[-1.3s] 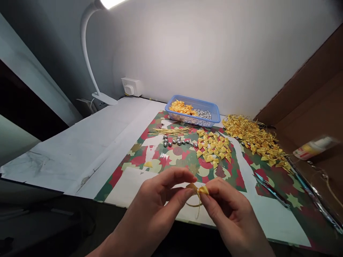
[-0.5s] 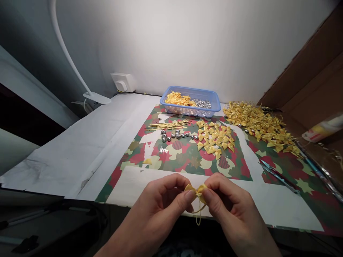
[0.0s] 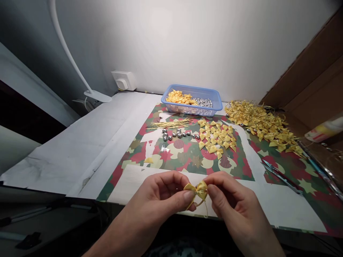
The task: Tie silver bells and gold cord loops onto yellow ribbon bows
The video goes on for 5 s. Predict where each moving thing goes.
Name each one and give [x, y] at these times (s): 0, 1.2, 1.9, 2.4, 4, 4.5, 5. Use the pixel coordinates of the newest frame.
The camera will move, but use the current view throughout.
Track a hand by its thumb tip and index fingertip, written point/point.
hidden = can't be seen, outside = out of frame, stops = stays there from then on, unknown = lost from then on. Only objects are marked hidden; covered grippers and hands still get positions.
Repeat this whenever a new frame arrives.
yellow ribbon bow with silver bell and gold loop: [197, 190] [192, 180] [192, 182] [194, 185] [182, 178] [191, 186] [196, 175]
left hand: [198, 192]/[193, 196] [190, 185]/[186, 181] [193, 187]/[191, 183] [196, 190]/[196, 190] [190, 175]/[182, 183] [196, 187]/[187, 194] [194, 196]/[183, 171]
right hand: [209, 183]/[202, 190] [211, 198]/[197, 185] [205, 194]/[196, 195] [206, 194]/[197, 199] unknown

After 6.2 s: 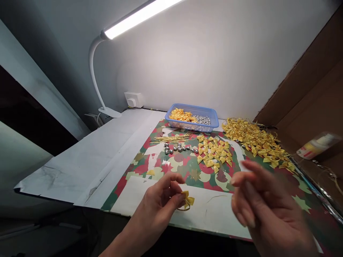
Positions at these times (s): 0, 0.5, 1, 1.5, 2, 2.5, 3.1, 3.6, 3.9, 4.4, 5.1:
yellow ribbon bow with silver bell and gold loop: [187, 199] [188, 204] [186, 195] [184, 194] [187, 195] [189, 200] [186, 198] [187, 192] [187, 195] [184, 194] [203, 202]
sewing needle with yellow thread: hidden [212, 202] hidden hidden hidden [202, 192] [219, 181] [220, 180] [220, 184] [247, 183] [247, 181]
left hand: [184, 192]/[184, 188] [186, 203]/[190, 218] [190, 199]/[188, 211] [183, 194]/[181, 202] [191, 194]/[187, 206] [188, 193]/[186, 205] [180, 191]/[181, 193] [190, 189]/[168, 202] [190, 192]/[168, 204] [187, 189]/[172, 197] unknown
right hand: [242, 182]/[241, 166] [228, 190]/[220, 208] [194, 207]/[184, 220] [192, 204]/[184, 206] [192, 200]/[182, 193] [204, 184]/[200, 191] [218, 178]/[216, 184] [219, 178]/[217, 184] [222, 182]/[216, 192] [251, 177]/[248, 180] [268, 167]/[260, 169]

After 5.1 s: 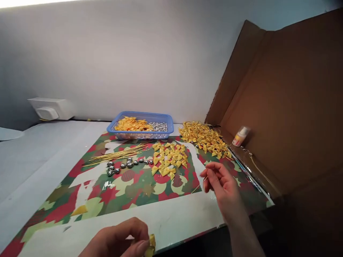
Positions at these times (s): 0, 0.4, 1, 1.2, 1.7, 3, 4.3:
yellow ribbon bow with silver bell and gold loop: [148, 236] [162, 236] [148, 247] [147, 250] [142, 249] [136, 235] [119, 230]
teal metal thread snips: hidden [223, 178] [167, 244] [165, 246] [182, 202] [189, 211] [189, 211]
sewing needle with yellow thread: [197, 187] [183, 225] [183, 225] [183, 225] [183, 225] hidden hidden
right hand: [209, 170]/[206, 172] [224, 182]/[225, 185] [170, 246]/outside [166, 249]/outside [183, 209]/[179, 204] [153, 234]/[151, 237] [146, 219]/[151, 233]

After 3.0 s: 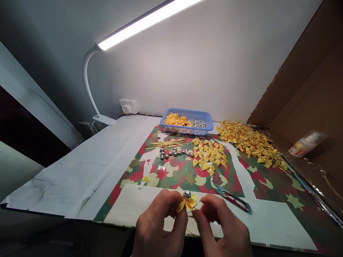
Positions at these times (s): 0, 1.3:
yellow ribbon bow with silver bell and gold loop: [187, 202] [175, 193]
left hand: [179, 205]/[185, 206] [180, 194]/[180, 215]
right hand: [200, 208]/[199, 209] [194, 193]/[198, 206]

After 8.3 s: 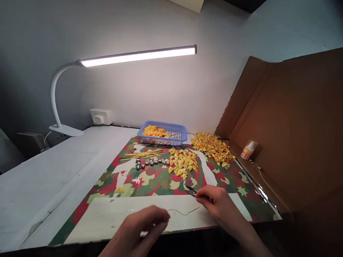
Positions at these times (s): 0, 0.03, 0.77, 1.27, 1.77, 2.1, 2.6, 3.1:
sewing needle with yellow thread: [194, 210] [194, 209] [188, 192] [177, 199] [181, 189] [181, 191] [195, 193] [187, 192]
right hand: [199, 198]/[197, 202] [198, 201]/[195, 204] [193, 188]/[191, 197] [177, 199]/[176, 193] [189, 188]/[188, 193] [201, 181]/[202, 182] [199, 189]/[200, 195] [196, 186]/[197, 194]

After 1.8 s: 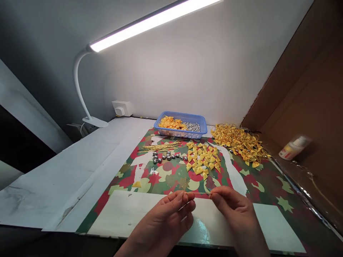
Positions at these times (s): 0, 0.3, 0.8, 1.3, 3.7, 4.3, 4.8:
sewing needle with yellow thread: [202, 193] [202, 198] [220, 202] [213, 212] [221, 215] [215, 213] [208, 212]
left hand: [190, 196]/[186, 197] [184, 204]/[182, 203] unknown
right hand: [211, 193]/[209, 197] [229, 190]/[230, 189] [225, 199]/[227, 205] [227, 207]/[228, 217] [209, 211]/[213, 222] [202, 208]/[208, 222] [211, 200]/[214, 213]

